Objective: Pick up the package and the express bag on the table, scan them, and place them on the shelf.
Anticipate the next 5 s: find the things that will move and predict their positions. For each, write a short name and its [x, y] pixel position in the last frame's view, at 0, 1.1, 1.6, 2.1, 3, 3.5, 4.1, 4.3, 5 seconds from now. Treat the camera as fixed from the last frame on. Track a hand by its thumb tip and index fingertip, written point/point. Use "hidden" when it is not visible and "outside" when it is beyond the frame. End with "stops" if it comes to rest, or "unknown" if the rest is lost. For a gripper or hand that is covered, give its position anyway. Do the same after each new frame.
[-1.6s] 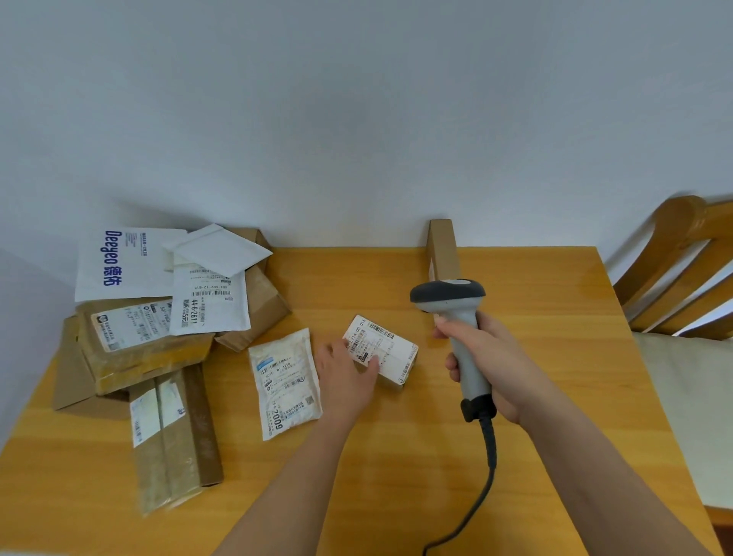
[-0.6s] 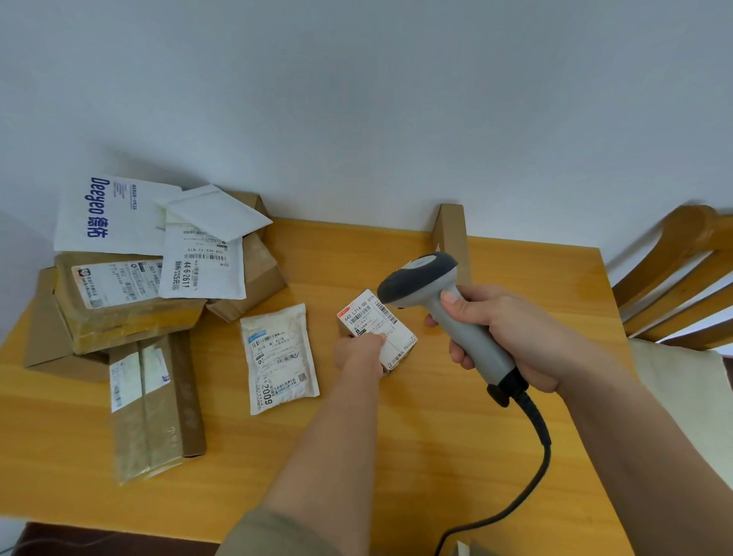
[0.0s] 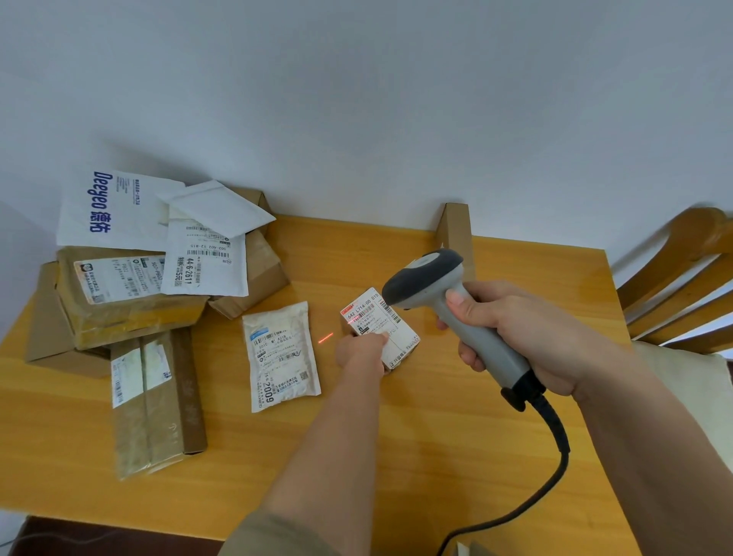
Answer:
gray barcode scanner: [451, 305] [413, 342] [420, 365] [416, 390] hidden hidden hidden hidden hidden
small box with red-cornered white label: [380, 328] [378, 335] [374, 342] [349, 414] hidden hidden hidden hidden hidden
left hand: [391, 338]/[376, 335] [375, 358]/[365, 344] [378, 357]/[369, 353] [361, 420]/[321, 420] unknown
right hand: [436, 290]/[426, 306] [385, 350]/[396, 331] [394, 371]/[405, 351] [387, 411]/[400, 366] unknown

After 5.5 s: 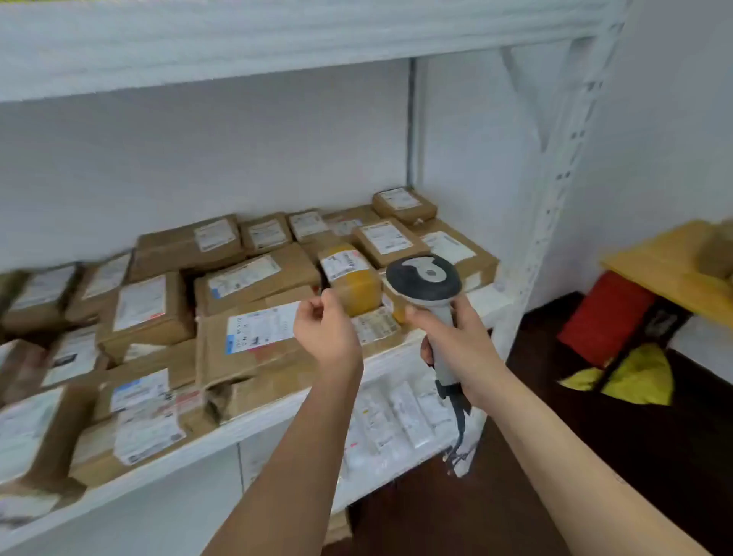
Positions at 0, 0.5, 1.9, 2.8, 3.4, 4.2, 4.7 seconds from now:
gray barcode scanner: [431, 312] outside outside outside outside outside outside
left hand: [325, 298]/[330, 313] [660, 299]/[665, 310] outside outside outside outside outside
right hand: [405, 309]/[416, 292] outside outside outside outside outside outside

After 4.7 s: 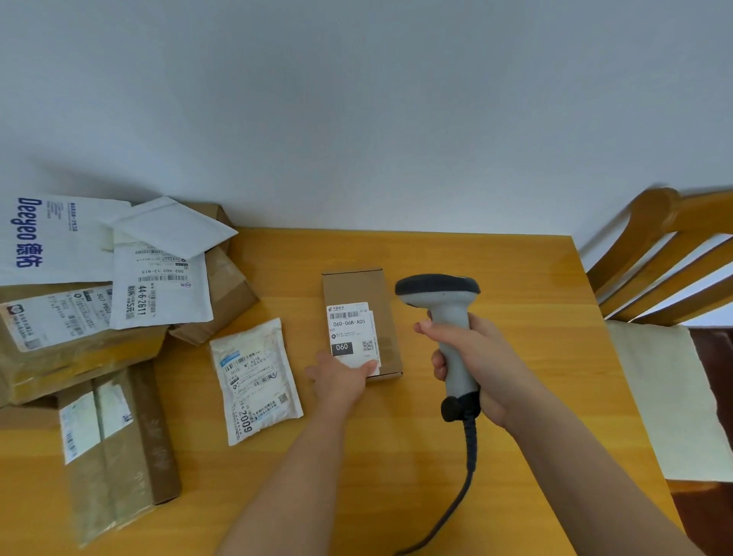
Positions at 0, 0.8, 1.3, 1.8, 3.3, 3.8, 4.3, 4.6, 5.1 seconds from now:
gray barcode scanner: [449, 322] [213, 367] hidden hidden hidden hidden hidden hidden hidden
flat brown box with 060 label: [361, 323] outside hidden hidden hidden hidden hidden hidden hidden
left hand: [374, 362]/[335, 356] [93, 472]/[83, 423] unknown
right hand: [419, 319]/[421, 318] [129, 443]/[181, 331] unknown

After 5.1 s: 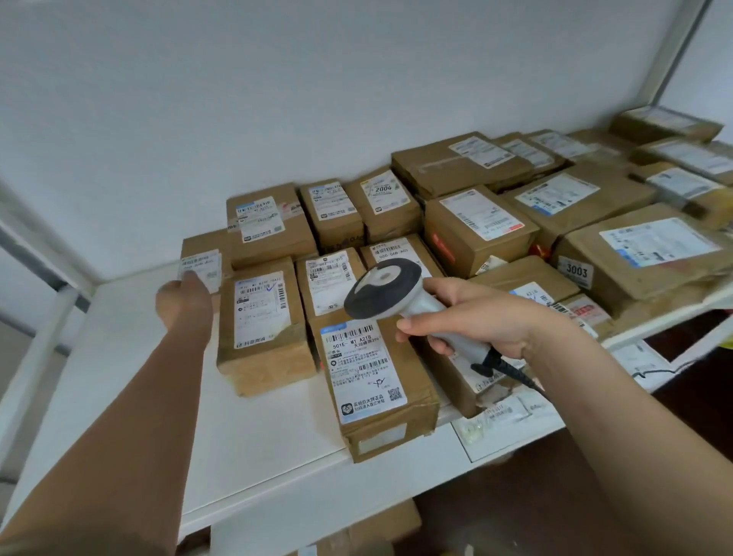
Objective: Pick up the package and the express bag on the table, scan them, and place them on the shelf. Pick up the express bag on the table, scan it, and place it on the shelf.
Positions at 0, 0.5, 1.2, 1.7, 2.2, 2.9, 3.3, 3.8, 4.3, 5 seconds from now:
gray barcode scanner: [415, 307] [605, 311] outside outside outside outside outside outside outside outside
flat brown box with 060 label: [206, 261] [256, 287] hidden hidden hidden hidden hidden hidden hidden hidden
left hand: [185, 277]/[203, 286] [440, 167]/[449, 187] outside outside outside outside outside outside outside outside
right hand: [397, 325]/[388, 306] [583, 324]/[570, 302] outside outside outside outside outside outside outside outside

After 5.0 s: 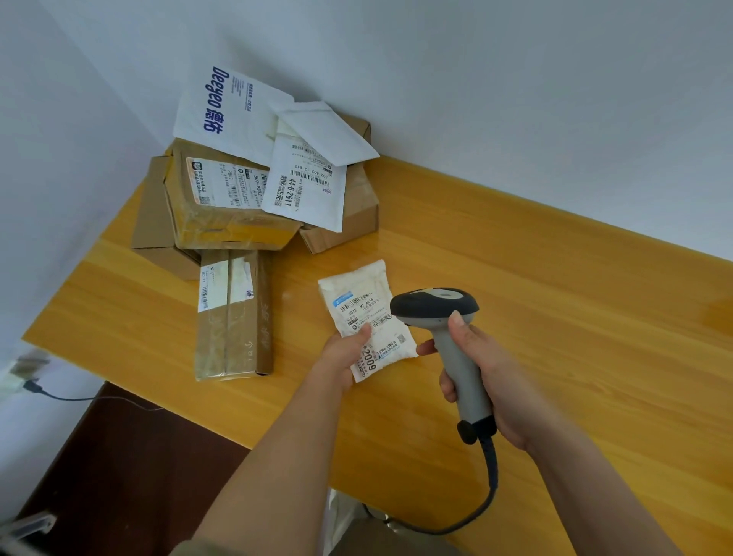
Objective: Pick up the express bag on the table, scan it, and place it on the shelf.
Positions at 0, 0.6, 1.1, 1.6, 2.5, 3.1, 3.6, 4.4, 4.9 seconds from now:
gray barcode scanner: [451, 340] [454, 343] [477, 359] [453, 446] hidden hidden hidden hidden hidden
white express bag with blue-cornered label: [366, 320] [369, 321] [373, 323] [314, 356] hidden hidden hidden hidden hidden
left hand: [372, 326]/[371, 328] [372, 332]/[368, 330] [374, 335]/[372, 332] [328, 385]/[324, 362] unknown
right hand: [448, 314]/[420, 333] [450, 325]/[433, 355] [474, 346]/[455, 371] [443, 441]/[413, 425] unknown

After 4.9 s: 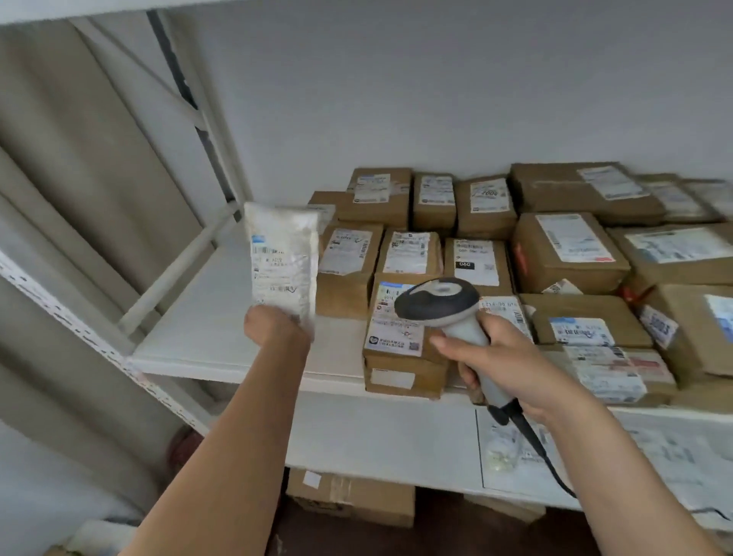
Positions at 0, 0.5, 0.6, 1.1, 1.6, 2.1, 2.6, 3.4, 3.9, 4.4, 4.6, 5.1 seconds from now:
gray barcode scanner: [457, 330] outside outside outside [622, 545] outside hidden hidden hidden hidden hidden hidden
white express bag with blue-cornered label: [373, 324] [560, 326] [602, 404] [500, 495] [495, 448] [526, 452] hidden hidden hidden hidden hidden hidden
right hand: [429, 338]/[436, 334] [732, 497]/[717, 481] outside outside [602, 544]/[604, 546] outside outside unknown

